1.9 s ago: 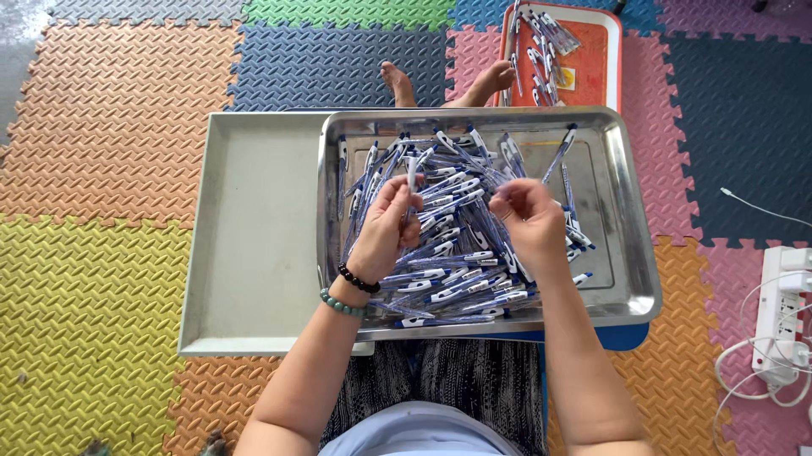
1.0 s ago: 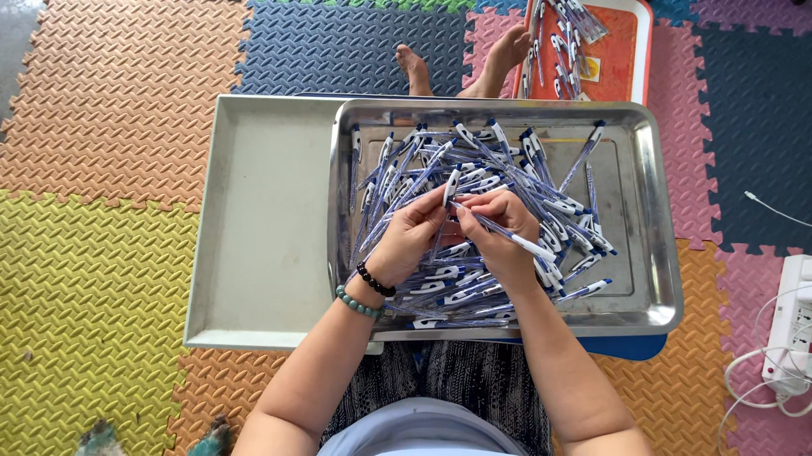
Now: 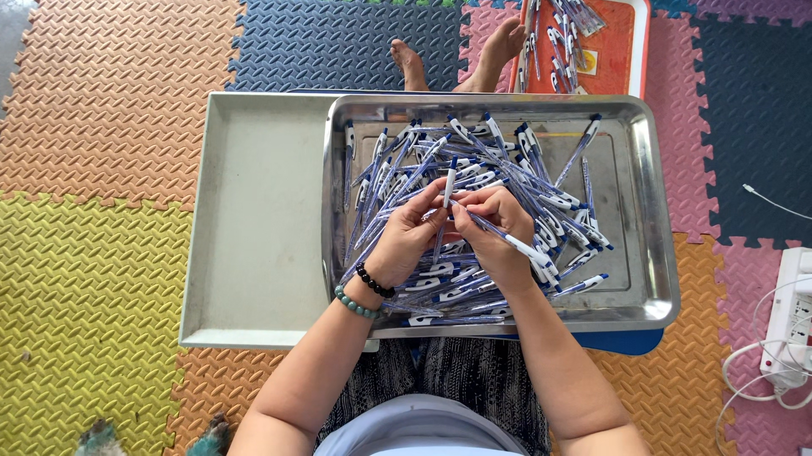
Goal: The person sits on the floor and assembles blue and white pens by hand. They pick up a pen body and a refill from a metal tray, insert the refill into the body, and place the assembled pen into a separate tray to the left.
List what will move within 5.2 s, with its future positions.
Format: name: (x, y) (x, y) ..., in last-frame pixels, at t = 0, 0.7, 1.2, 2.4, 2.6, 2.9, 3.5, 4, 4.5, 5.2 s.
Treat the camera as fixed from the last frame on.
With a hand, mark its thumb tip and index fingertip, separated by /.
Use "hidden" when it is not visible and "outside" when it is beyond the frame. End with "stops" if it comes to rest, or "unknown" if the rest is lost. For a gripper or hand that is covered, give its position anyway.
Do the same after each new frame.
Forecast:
clear pen with white clip: (445, 206) (440, 213) (457, 228) (416, 231) (382, 237) (370, 241) (401, 255) (418, 265) (434, 260) (379, 201)
clear pen with white clip: (504, 236) (491, 215) hidden hidden hidden hidden hidden hidden hidden (493, 220)
thin blue refill: hidden hidden hidden hidden hidden hidden hidden (457, 209) (473, 199) (586, 188)
left hand: (446, 209)/(449, 177) (437, 203)/(452, 183) (455, 224)/(473, 209) (418, 220)/(433, 187) (382, 221)/(395, 190) (372, 220)/(382, 188) (406, 233)/(417, 200) (433, 241)/(454, 216) (463, 223)/(469, 229) (388, 200)/(400, 175)
right hand: (453, 208)/(469, 208) (477, 245)/(500, 228) (480, 178)/(480, 195) (452, 177)/(438, 179) (407, 181)/(400, 187) (391, 179)/(387, 189) (435, 175)/(426, 171) (490, 150)/(482, 146) (483, 155)/(476, 150) (519, 170)/(517, 165)

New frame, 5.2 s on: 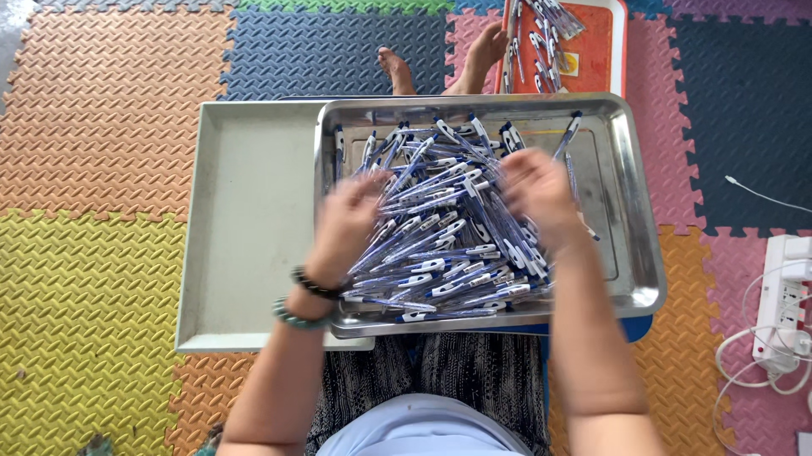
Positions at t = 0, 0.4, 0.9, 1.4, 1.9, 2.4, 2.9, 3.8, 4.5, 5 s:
clear pen with white clip: (370, 203) (281, 201) (288, 196) (291, 197) (295, 210) (301, 225) stops
clear pen with white clip: (486, 217) (486, 217) (486, 217) (486, 217) (486, 217) (478, 212) (437, 212) (445, 215) stops
thin blue refill: (572, 184) (619, 178) (601, 170) (583, 163) (597, 131) hidden hidden (492, 224) (492, 230) (491, 231)
left hand: (379, 201)/(390, 176) (283, 198)/(279, 188) (293, 196)/(284, 186) (298, 197)/(287, 186) (352, 183)/(353, 166) (441, 201)/(441, 183) (430, 194)/(438, 182) (448, 216)/(443, 173) stops
right hand: (504, 168)/(502, 163) (592, 134)/(595, 135) (549, 127)/(550, 124) (579, 137)/(581, 125) (593, 148)/(600, 153) (469, 213)/(478, 210) (477, 188)/(467, 200) (451, 206)/(469, 208) (448, 212)/(464, 218) (447, 212)/(460, 216)

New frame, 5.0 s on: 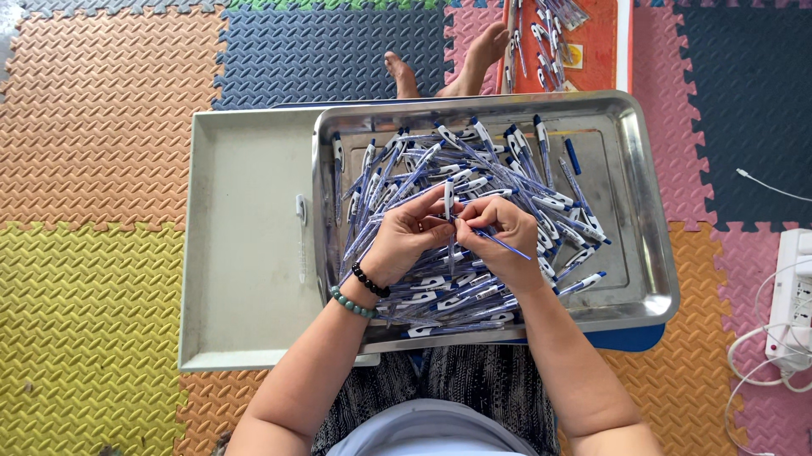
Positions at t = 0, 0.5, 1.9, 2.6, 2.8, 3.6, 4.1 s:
clear pen with white clip: (450, 225) (451, 226) (451, 226) (450, 234) (458, 245) stops
thin blue refill: (497, 241) (498, 237) (496, 220) (517, 192) stops
left hand: (455, 230)/(448, 184) (455, 230)/(448, 185) (456, 228)/(448, 184) (459, 237)/(457, 191) (465, 254)/(472, 211) (461, 257)/(472, 218) (459, 254)/(470, 218)
right hand: (452, 221)/(465, 226) (449, 223)/(464, 221) (450, 214)/(462, 212) (479, 200)/(482, 189) (484, 192)/(481, 201) (483, 195)/(480, 205) (481, 199)/(485, 210)

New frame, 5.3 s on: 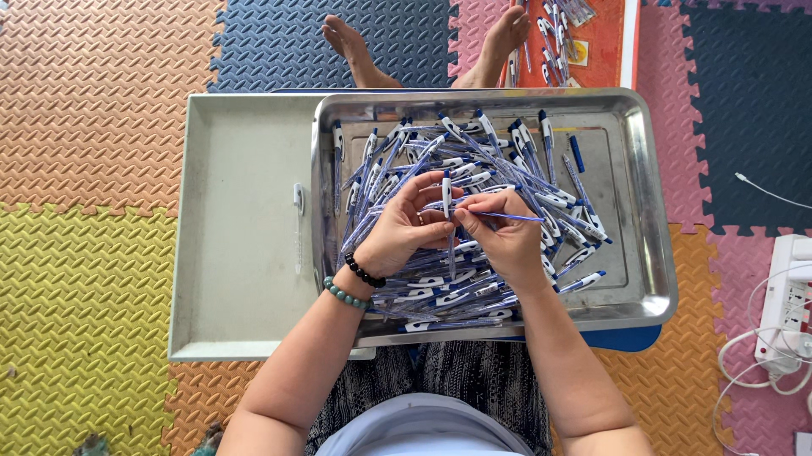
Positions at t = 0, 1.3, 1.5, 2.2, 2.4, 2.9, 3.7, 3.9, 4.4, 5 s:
clear pen with white clip: (449, 224) (459, 248) (458, 250) (454, 257) (455, 254) (453, 264) (465, 223) (487, 206) (305, 165) (295, 196)
thin blue refill: (502, 215) (524, 187) (528, 184) (608, 156) (578, 156) (560, 169) (602, 158) (645, 163) (600, 163) (568, 187)
blue pen plunger: hidden hidden (482, 200) (562, 189) hidden hidden hidden hidden hidden hidden
thin blue refill: hidden hidden hidden hidden hidden (505, 206) (521, 198) (563, 184) (545, 192) (548, 184)
left hand: (454, 228)/(443, 174) (464, 253)/(472, 207) (464, 255)/(475, 207) (459, 254)/(480, 206) (460, 251)/(478, 203) (460, 251)/(484, 224) (488, 222)/(485, 223) (502, 224)/(501, 221) (311, 193)/(318, 160) (312, 190)/(317, 173)
right hand: (453, 212)/(469, 209) (482, 193)/(486, 202) (488, 187)/(482, 193) (570, 162)/(572, 174) (532, 172)/(537, 184) (528, 171)/(526, 182) (569, 156)/(559, 170) (611, 155)/(598, 170) (559, 173)/(565, 185) (534, 213)/(540, 214)

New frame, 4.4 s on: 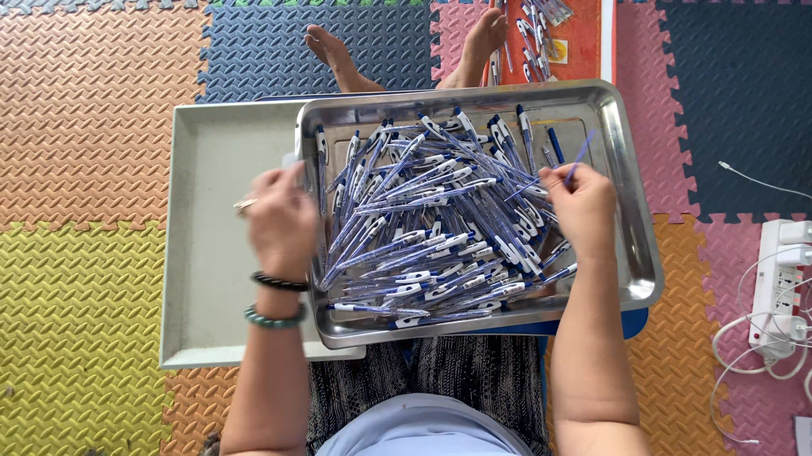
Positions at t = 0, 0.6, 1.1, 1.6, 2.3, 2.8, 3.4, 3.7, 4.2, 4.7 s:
clear pen with white clip: (289, 171) (280, 202) (272, 229) stops
clear pen with white clip: hidden hidden (457, 224) (429, 209) (439, 224) (441, 226) (441, 228) (442, 229) (452, 246) (452, 247)
thin blue refill: (579, 157) (548, 182) (495, 198) (510, 189) (493, 218) (492, 220) (492, 225) (509, 220) (514, 180) (512, 186)
thin blue refill: (527, 187) (527, 178) (527, 169) stops
left hand: (297, 198)/(302, 166) (297, 195)/(301, 178) (442, 224)/(452, 216) (430, 212)/(431, 186) (443, 220)/(443, 193) (444, 222)/(443, 194) (446, 223)/(443, 197) (447, 225)/(448, 199) (458, 247)/(466, 217) (456, 247)/(465, 217)
right hand: (539, 169)/(547, 180) (516, 208)/(523, 209) (473, 208)/(474, 215) (479, 197)/(483, 193) (446, 213)/(465, 209) (447, 213)/(467, 214) (447, 214)/(463, 218) (458, 208)/(475, 213) (476, 192)/(476, 201) (476, 191)/(467, 195)

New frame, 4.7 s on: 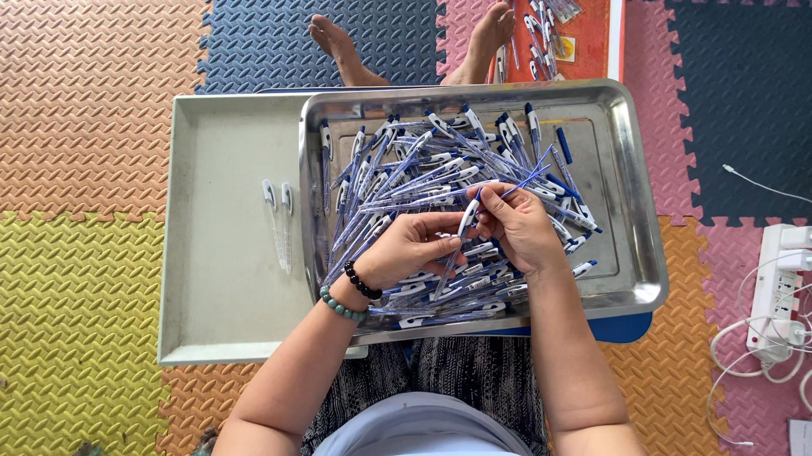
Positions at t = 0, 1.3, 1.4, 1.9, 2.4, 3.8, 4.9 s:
clear pen with white clip: (457, 246) (454, 251) (454, 251) (453, 250) (448, 255) (423, 283) hidden
thin blue refill: (519, 185) (531, 192) (531, 192) (525, 194) (552, 183) (550, 175) (537, 168)
left hand: (462, 245)/(471, 215) (460, 248)/(472, 221) (460, 249)/(472, 220) (458, 247)/(470, 221) (455, 244)/(466, 206) (450, 242)/(468, 228) (281, 191)/(281, 164)
right hand: (483, 189)/(473, 192) (485, 189)/(475, 188) (485, 189)/(475, 188) (482, 190)/(472, 189) (511, 174)/(503, 170) (530, 167)/(522, 175) (506, 179)/(506, 177)

